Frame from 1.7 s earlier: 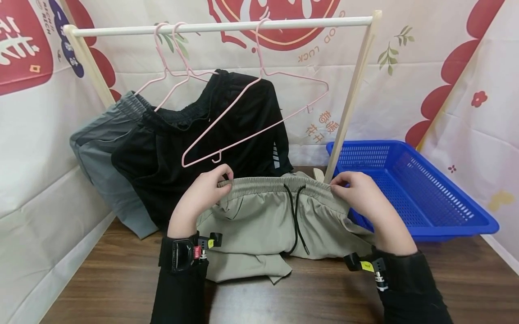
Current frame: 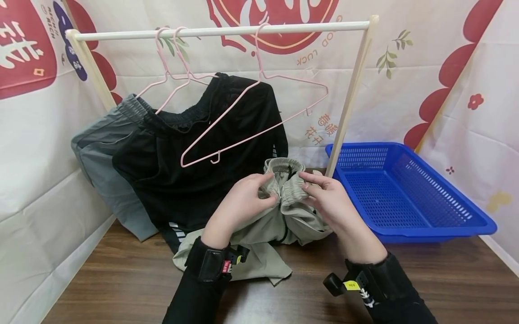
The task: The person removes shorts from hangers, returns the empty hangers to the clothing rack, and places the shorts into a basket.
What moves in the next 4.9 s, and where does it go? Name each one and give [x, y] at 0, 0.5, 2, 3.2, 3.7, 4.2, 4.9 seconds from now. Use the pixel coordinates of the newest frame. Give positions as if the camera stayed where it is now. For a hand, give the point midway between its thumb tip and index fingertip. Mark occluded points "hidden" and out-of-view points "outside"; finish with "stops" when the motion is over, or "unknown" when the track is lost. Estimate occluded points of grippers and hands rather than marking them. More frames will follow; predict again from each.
khaki shorts: [276, 219] [278, 221] [269, 194] [277, 174] [281, 174] [275, 178] [296, 174]
left hand: [284, 184] [296, 190] [263, 155] [274, 113] [278, 107] [252, 108] [216, 122]
right hand: [310, 180] [308, 178] [304, 193] [300, 189] [279, 205] [292, 202] [327, 178]

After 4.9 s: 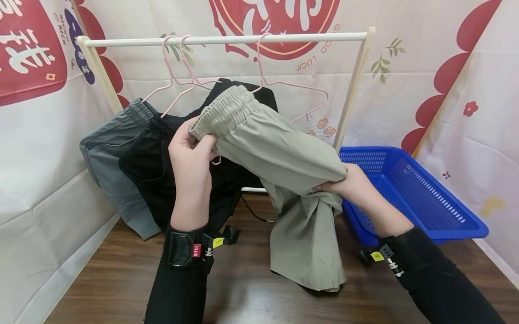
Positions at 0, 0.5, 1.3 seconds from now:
khaki shorts: [296, 176] [298, 165] [313, 168]
left hand: [220, 126] [216, 132] [247, 135]
right hand: [325, 180] [336, 163] [352, 141]

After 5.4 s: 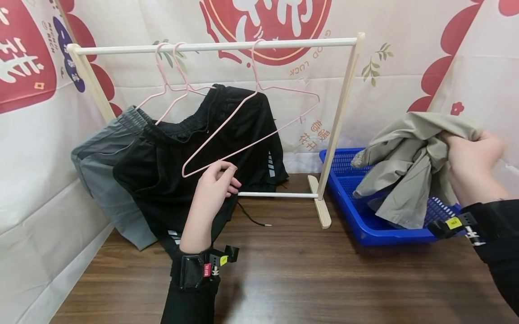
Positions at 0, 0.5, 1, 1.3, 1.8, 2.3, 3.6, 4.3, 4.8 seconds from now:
khaki shorts: hidden [391, 179] [388, 186] [393, 194] stops
black shorts: [199, 160] [199, 160] [199, 160] [199, 160] [199, 160] [199, 160] [199, 160] [210, 163] [208, 164]
left hand: [243, 167] [242, 168] [242, 167] [241, 166] [237, 160] [221, 152] [159, 138] [150, 134] [152, 138]

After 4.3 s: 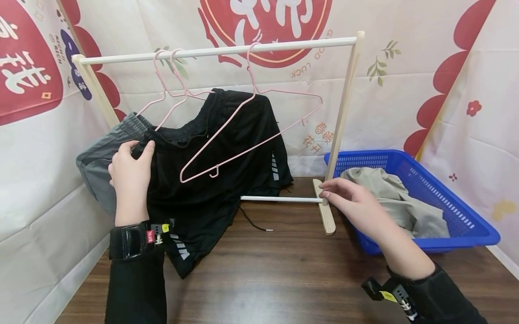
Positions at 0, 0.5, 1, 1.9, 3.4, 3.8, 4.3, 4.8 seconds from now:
black shorts: [205, 168] [204, 169] [204, 169] [199, 165] [207, 183] [213, 191] [219, 199] [216, 193]
pink hanger: [188, 102] [188, 103] [190, 103] [178, 94] [191, 127] [210, 145] [218, 149] [214, 142]
left hand: [150, 140] [152, 144] [150, 141] [135, 146] [158, 178] [173, 185] [181, 189] [179, 187]
right hand: [330, 189] [328, 193] [326, 196] [322, 194] [318, 198] [318, 198] [318, 195] [316, 192]

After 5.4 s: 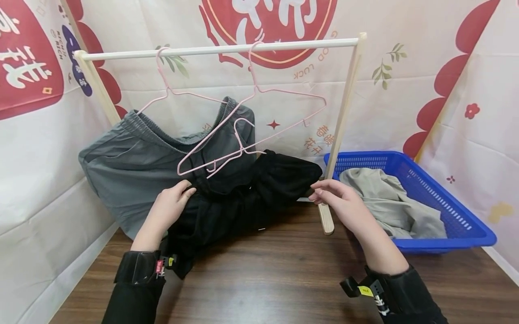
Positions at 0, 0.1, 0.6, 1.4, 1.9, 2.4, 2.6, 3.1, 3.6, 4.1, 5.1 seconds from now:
black shorts: [232, 202] [233, 202] [236, 203] [245, 213] [246, 217] [247, 221] [249, 222] [252, 226] [255, 227] [254, 222] [249, 216]
pink hanger: [243, 157] [245, 157] [242, 161] [249, 171] [255, 173] [257, 177] [259, 179] [260, 181] [264, 179] [259, 176] [252, 170]
left hand: [201, 191] [203, 191] [201, 194] [204, 200] [208, 200] [209, 201] [211, 201] [212, 203] [213, 197] [215, 187] [219, 177]
right hand: [322, 188] [324, 188] [331, 185] [328, 180] [323, 183] [323, 187] [323, 190] [327, 195] [328, 195] [329, 193] [324, 191]

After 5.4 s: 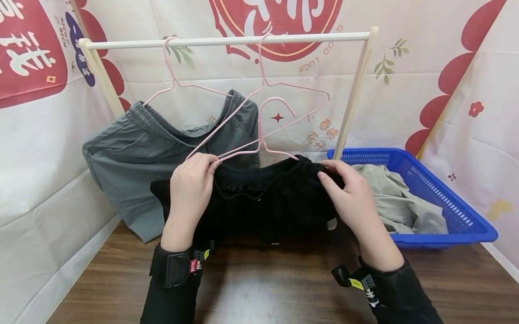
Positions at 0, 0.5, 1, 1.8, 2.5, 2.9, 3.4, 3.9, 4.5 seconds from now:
black shorts: [257, 202] [264, 202] [271, 207] [272, 203] [276, 204] [280, 204] [277, 204] [277, 204] [279, 201]
pink hanger: [262, 155] [275, 153] [287, 160] [292, 163] [292, 165] [303, 163] [312, 168] [323, 172] [336, 170]
left hand: [227, 161] [238, 158] [248, 164] [231, 166] [230, 163] [240, 163] [247, 164] [230, 163] [219, 158]
right hand: [327, 167] [305, 160] [307, 164] [315, 169] [319, 171] [325, 167] [319, 165] [330, 164] [348, 150]

